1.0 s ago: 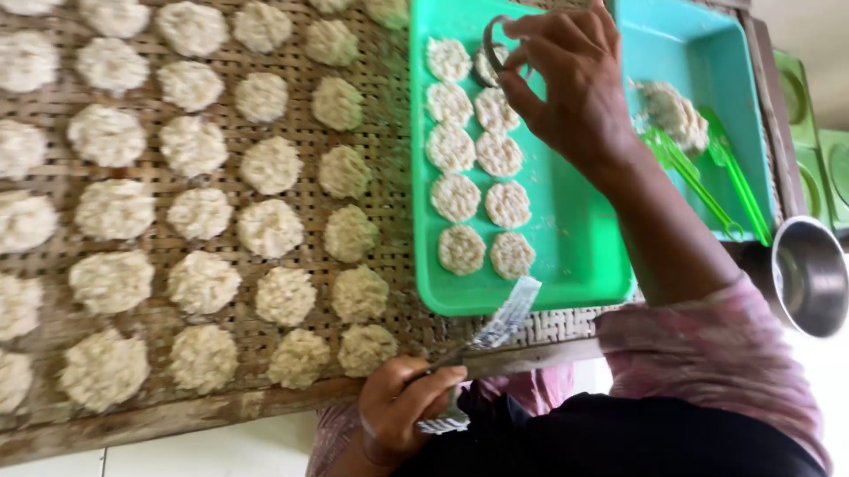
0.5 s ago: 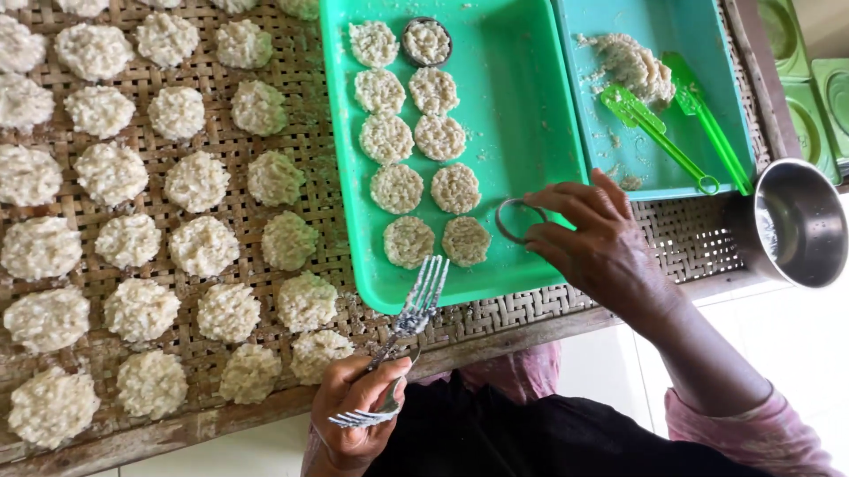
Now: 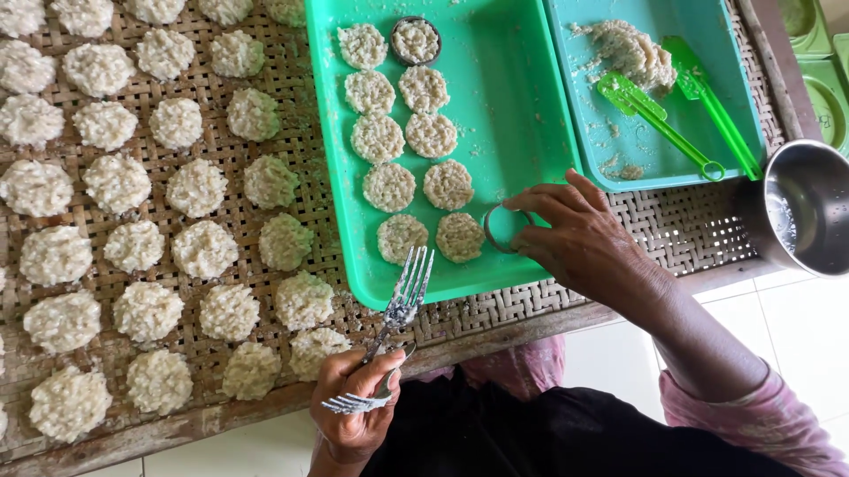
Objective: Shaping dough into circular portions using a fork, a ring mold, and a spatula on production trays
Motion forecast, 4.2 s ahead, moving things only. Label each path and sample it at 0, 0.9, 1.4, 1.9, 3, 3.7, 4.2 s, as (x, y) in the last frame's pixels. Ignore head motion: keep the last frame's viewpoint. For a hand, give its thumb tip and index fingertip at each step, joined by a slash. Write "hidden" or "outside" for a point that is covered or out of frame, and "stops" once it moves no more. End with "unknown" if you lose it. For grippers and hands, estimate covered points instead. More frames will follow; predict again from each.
metal ring mold: (415, 41) (410, 34) (416, 32) (417, 32) (510, 158) (498, 180) (501, 176)
right hand: (529, 253)/(519, 248) (398, 54)/outside (400, 61)/(402, 5) (398, 58)/outside (522, 136)/(507, 133) (517, 159)/(516, 153) (663, 141)/(692, 111)

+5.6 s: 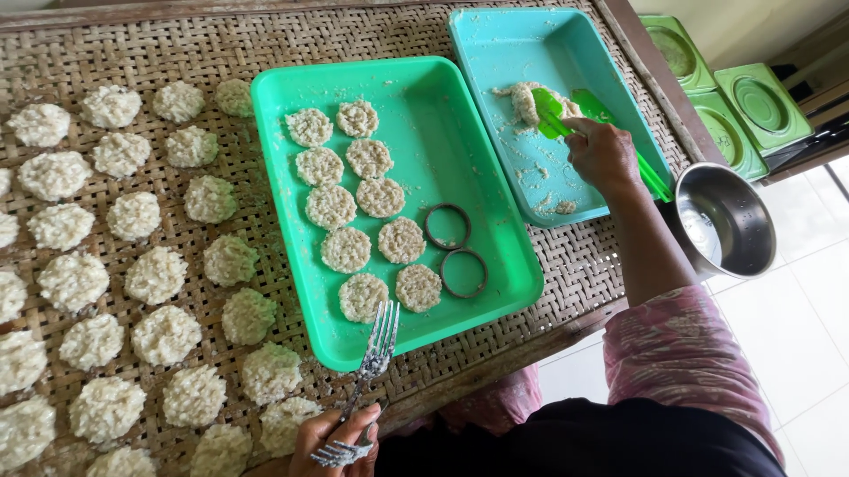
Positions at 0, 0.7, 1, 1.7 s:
pair of metal forks: (357, 392) (357, 376) (437, 367) (455, 352)
lime green plastic spatula: (578, 131) (559, 221) (531, 272) (530, 264)
left hand: (368, 417)/(372, 439) (375, 410)/(379, 400) (444, 398)/(441, 396) (459, 386)/(452, 385)
right hand: (574, 139)/(567, 120) (611, 241)/(577, 217) (567, 286)/(544, 266) (553, 272)/(535, 266)

